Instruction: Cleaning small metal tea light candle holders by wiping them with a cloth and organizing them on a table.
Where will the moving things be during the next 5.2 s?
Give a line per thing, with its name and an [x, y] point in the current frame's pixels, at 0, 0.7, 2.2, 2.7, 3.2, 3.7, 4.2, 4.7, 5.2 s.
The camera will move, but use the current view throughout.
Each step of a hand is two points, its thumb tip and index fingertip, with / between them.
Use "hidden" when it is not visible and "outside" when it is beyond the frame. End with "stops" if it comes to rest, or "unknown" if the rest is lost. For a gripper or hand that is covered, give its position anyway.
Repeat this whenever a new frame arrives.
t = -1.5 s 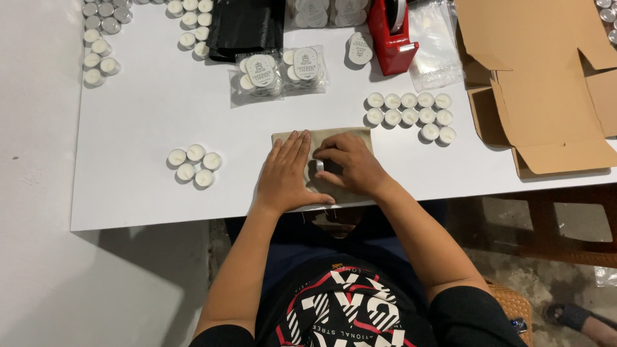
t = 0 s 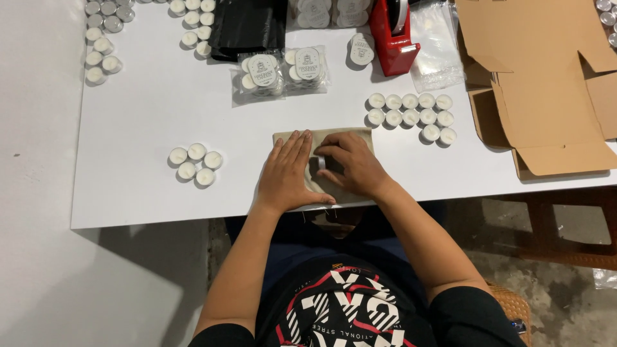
right hand: [316, 174]/[321, 156] [317, 172]/[320, 153] [319, 168]/[321, 152] [316, 175]/[321, 159] [318, 167]/[323, 159] [321, 168]/[321, 150] [322, 162]/[319, 152] [322, 162]/[320, 150] [325, 158]/[322, 152]

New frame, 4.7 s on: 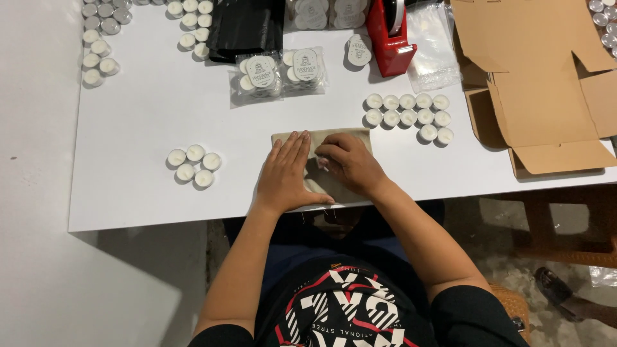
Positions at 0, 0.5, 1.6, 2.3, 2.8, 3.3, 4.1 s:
white tea light candle in metal cup: [321, 162] [322, 164] [326, 161] [330, 143] [329, 143] [365, 143] [409, 135]
left hand: [335, 204]/[309, 136] [334, 203]/[308, 136] [333, 205]/[309, 136] [330, 201]/[309, 135] [332, 201]/[309, 134] [334, 203]/[307, 135] [265, 157]/[256, 141]
right hand: [320, 162]/[319, 151] [323, 158]/[320, 153] [322, 169]/[319, 152] [327, 154]/[322, 141] [328, 152]/[325, 140] [368, 151]/[365, 137] [370, 156]/[370, 148]

